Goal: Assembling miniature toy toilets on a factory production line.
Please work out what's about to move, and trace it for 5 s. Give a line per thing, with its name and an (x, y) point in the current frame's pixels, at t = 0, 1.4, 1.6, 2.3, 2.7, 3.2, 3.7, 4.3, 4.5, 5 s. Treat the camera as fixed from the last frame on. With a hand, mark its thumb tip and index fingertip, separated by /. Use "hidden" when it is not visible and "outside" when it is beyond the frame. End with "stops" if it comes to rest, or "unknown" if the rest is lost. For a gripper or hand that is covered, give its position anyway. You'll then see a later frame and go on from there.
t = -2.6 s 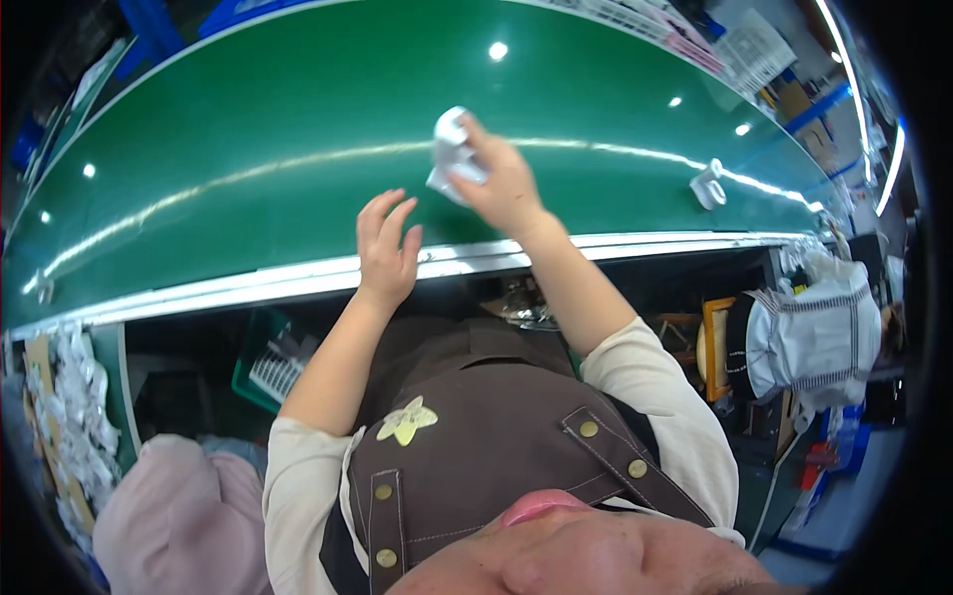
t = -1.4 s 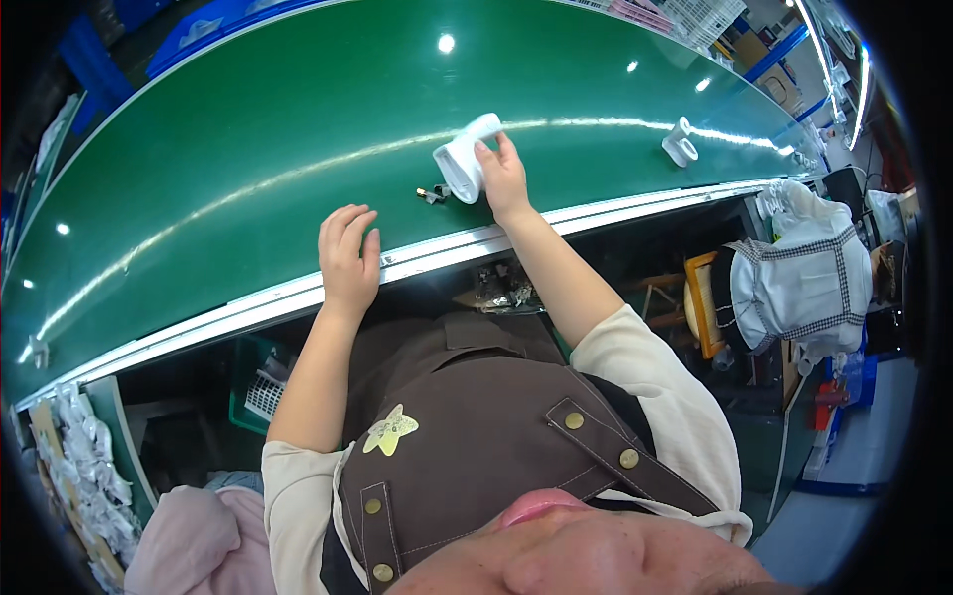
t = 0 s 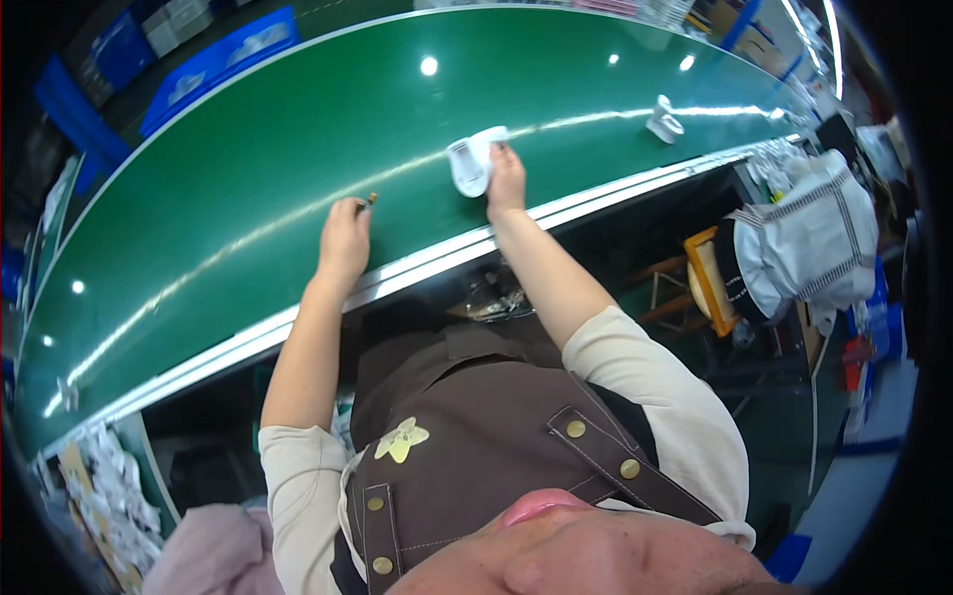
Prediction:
white miniature toy toilet: (475, 161) (412, 208) stops
pair of black and gold batteries: (366, 202) (289, 267) (292, 263) (290, 265) (289, 266) (289, 267) (296, 258) (287, 257) (273, 257) (274, 260)
left hand: (363, 213)/(358, 207) (287, 273)/(283, 266) (289, 270)/(285, 263) unknown
right hand: (494, 144)/(486, 138) (493, 208)/(506, 177) (498, 280)/(493, 267) (483, 299)/(471, 272) (487, 308)/(492, 296) (517, 286)/(505, 266) (519, 281)/(508, 273) (508, 285)/(496, 262) (506, 281)/(509, 266) (397, 420)/(350, 420)

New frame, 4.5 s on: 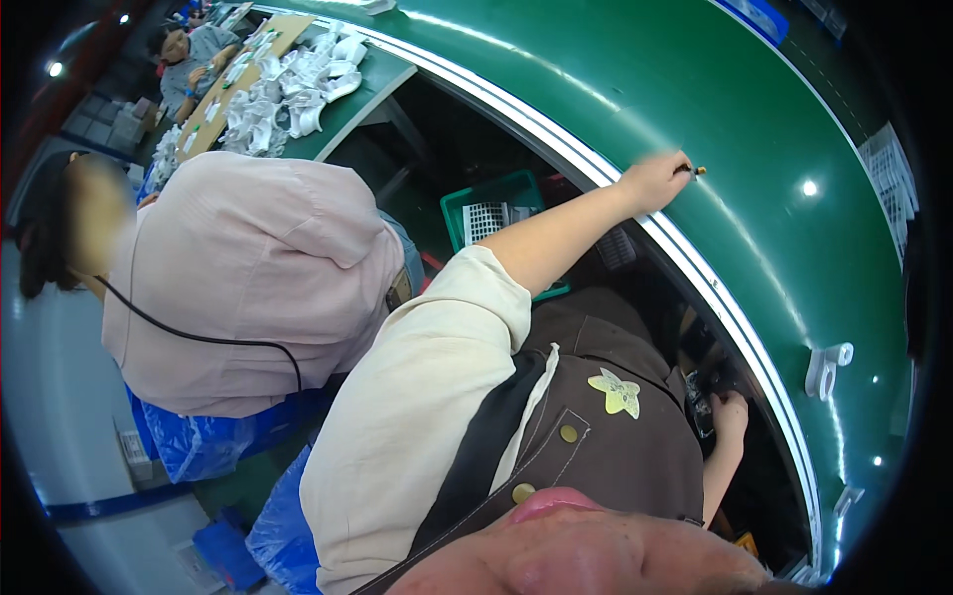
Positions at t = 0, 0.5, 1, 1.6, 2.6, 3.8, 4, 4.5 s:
pair of black and gold batteries: (692, 170) (691, 173) (680, 167) (675, 170) (697, 176) (690, 179) (690, 182) (690, 190)
left hand: (687, 176)/(685, 171) (682, 176)/(680, 171) (678, 173)/(676, 166) (672, 175)/(670, 169) (693, 181)/(690, 176) (683, 178)/(694, 166) (684, 188)/(690, 180) (684, 198)/(686, 189)
right hand: (714, 397)/(725, 393) (750, 483)/(723, 427) (804, 499)/(802, 469) outside unknown

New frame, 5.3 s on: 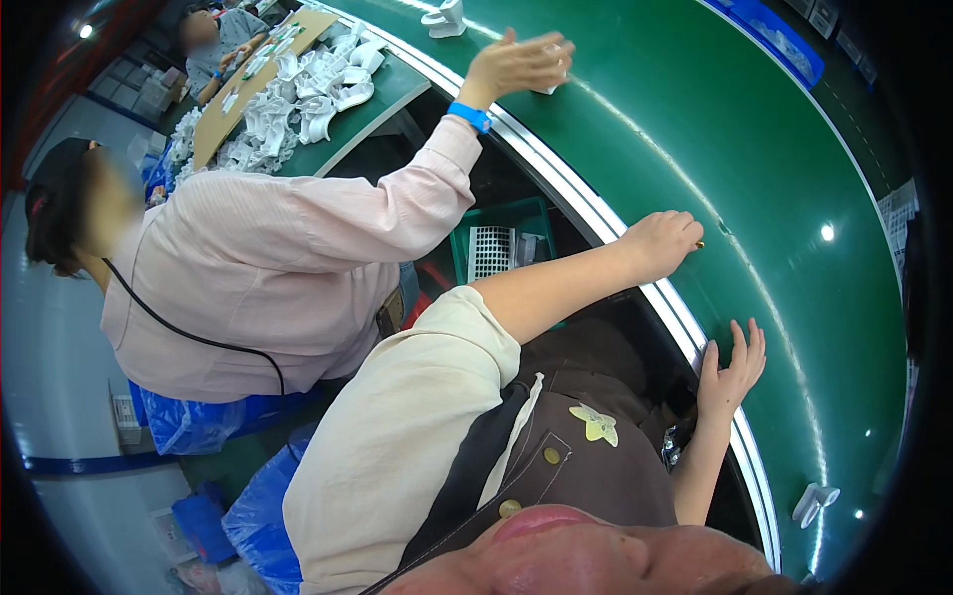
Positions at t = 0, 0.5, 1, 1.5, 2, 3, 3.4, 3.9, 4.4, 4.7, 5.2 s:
white miniature toy toilet: hidden (571, 84) (571, 84) (571, 84) (571, 84) (690, 268) (690, 282) (708, 313) (707, 319) (698, 315) (698, 311)
pair of black and gold batteries: (698, 245) (702, 241) hidden hidden hidden hidden hidden (715, 304) (727, 333) (717, 325) (712, 325)
left hand: (691, 250)/(690, 240) (695, 247)/(697, 237) (699, 249)/(694, 238) (618, 163)/(624, 154) (592, 115)/(569, 70) (714, 259)/(723, 252) (719, 274)/(722, 265) (720, 321)/(729, 302) (700, 340)/(715, 349) (705, 340)/(717, 305) (701, 313)/(727, 298)
right hand: (721, 346)/(739, 324) (706, 313)/(719, 288) (712, 313)/(723, 290) (725, 322)/(732, 303) (719, 329)/(727, 312) (736, 303)/(718, 279) (745, 314)/(719, 286) (757, 334)/(726, 296) (759, 342)/(732, 303) (752, 339)/(721, 302) (748, 333)/(717, 296)

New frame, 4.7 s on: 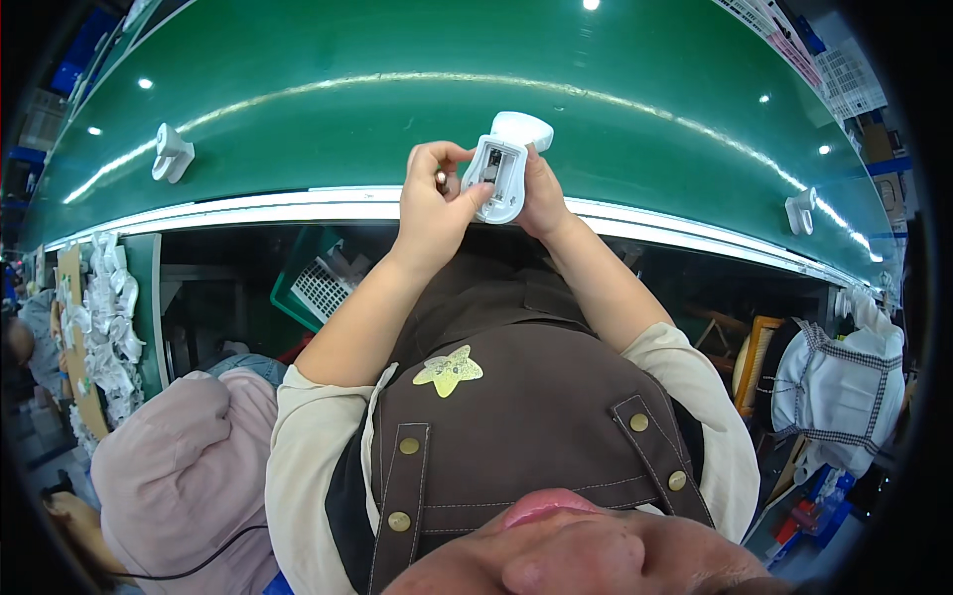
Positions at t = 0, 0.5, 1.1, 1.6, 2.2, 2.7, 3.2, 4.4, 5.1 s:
white miniature toy toilet: (503, 167) (499, 164) (499, 155) (499, 153) (500, 153) (510, 134) (526, 134) (500, 88) (596, 115)
pair of black and gold batteries: (488, 168) (484, 172) (473, 173) (476, 161) hidden hidden (510, 138) (512, 140) hidden
left hand: (489, 192)/(465, 155) (455, 177)/(463, 140) (464, 190)/(472, 175) (494, 179)/(480, 163) (499, 202)/(486, 149) (511, 180)/(486, 126) (441, 153)/(432, 134) (449, 159)/(447, 154) (535, 150)/(540, 139)
right hand: (536, 142)/(478, 144) (526, 141)/(471, 144) (509, 152)/(469, 145) (510, 150)/(467, 153) (506, 155)/(469, 143) (519, 136)/(525, 114) (548, 126)/(548, 99) (506, 109)/(495, 45) (620, 103)/(619, 89)

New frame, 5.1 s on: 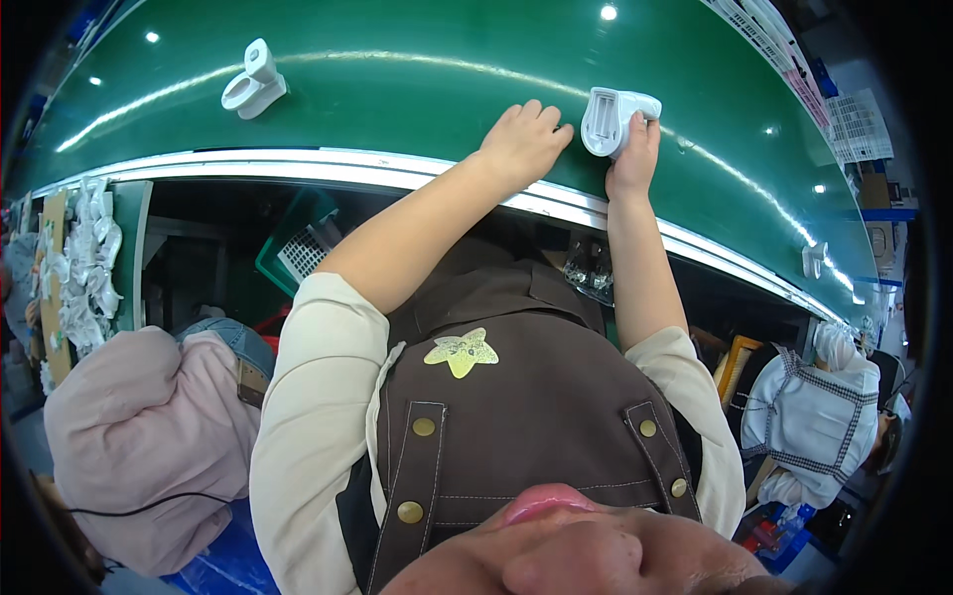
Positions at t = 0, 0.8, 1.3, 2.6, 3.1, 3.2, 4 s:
white miniature toy toilet: (616, 120) (600, 110) (666, 146) stops
white miniature toy toilet: (255, 82) (255, 82) (280, 76) (520, 127) stops
pair of black and gold batteries: hidden hidden hidden (439, 136) (482, 134) (483, 134) hidden
left hand: (550, 145)/(556, 136) (369, 85)/(377, 91) (284, 96)/(279, 84) (448, 136)/(459, 147) (484, 143)/(477, 130) (485, 142)/(477, 129) (485, 148)/(486, 125)
right hand: (640, 114)/(639, 101) (595, 121)/(622, 82) (610, 113)/(644, 87) (543, 121)/(490, 110) (529, 121)/(485, 111) stops

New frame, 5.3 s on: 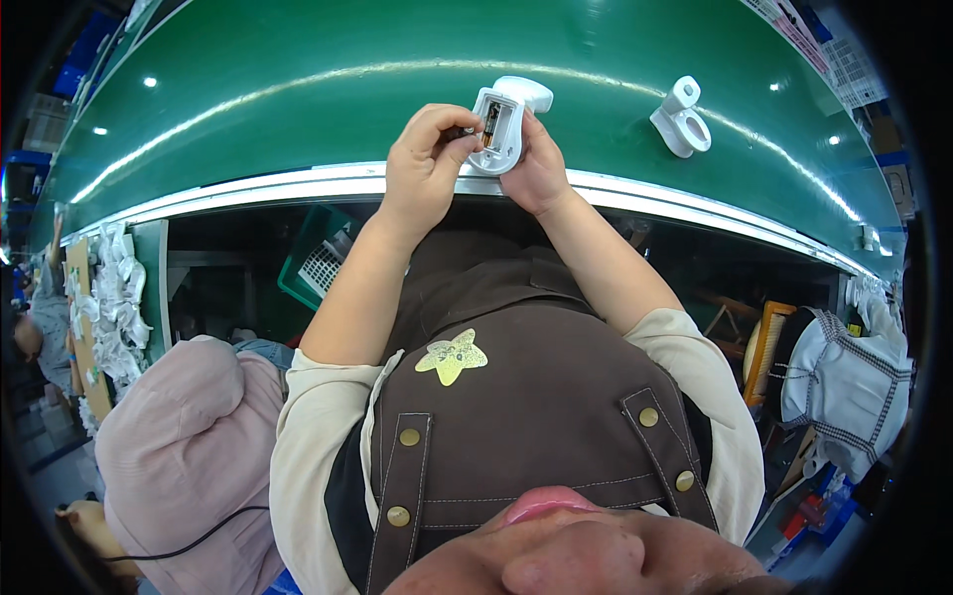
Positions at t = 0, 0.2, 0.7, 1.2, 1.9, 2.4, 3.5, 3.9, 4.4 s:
white miniature toy toilet: (505, 123) (505, 125) (510, 124) (523, 110) (490, 94) (513, 93) (521, 81) (527, 76) (481, 76)
pair of black and gold batteries: (488, 126) (487, 126) hidden hidden hidden (499, 108) (504, 95) hidden hidden
left hand: (470, 140)/(477, 119) (469, 136)/(484, 116) (489, 138)/(497, 128) (520, 154)/(519, 113) (488, 122)/(462, 86) (507, 147)/(492, 91) (503, 134)/(485, 80) (489, 115)/(462, 72) (433, 102)/(415, 78)
right hand: (528, 107)/(489, 100) (526, 110)/(491, 100) (525, 119)/(490, 108) (538, 109)/(501, 97) (524, 103)/(505, 82) (523, 95)/(529, 75) (527, 79)/(543, 58) (512, 86)/(549, 38) (487, 97)/(480, 35)

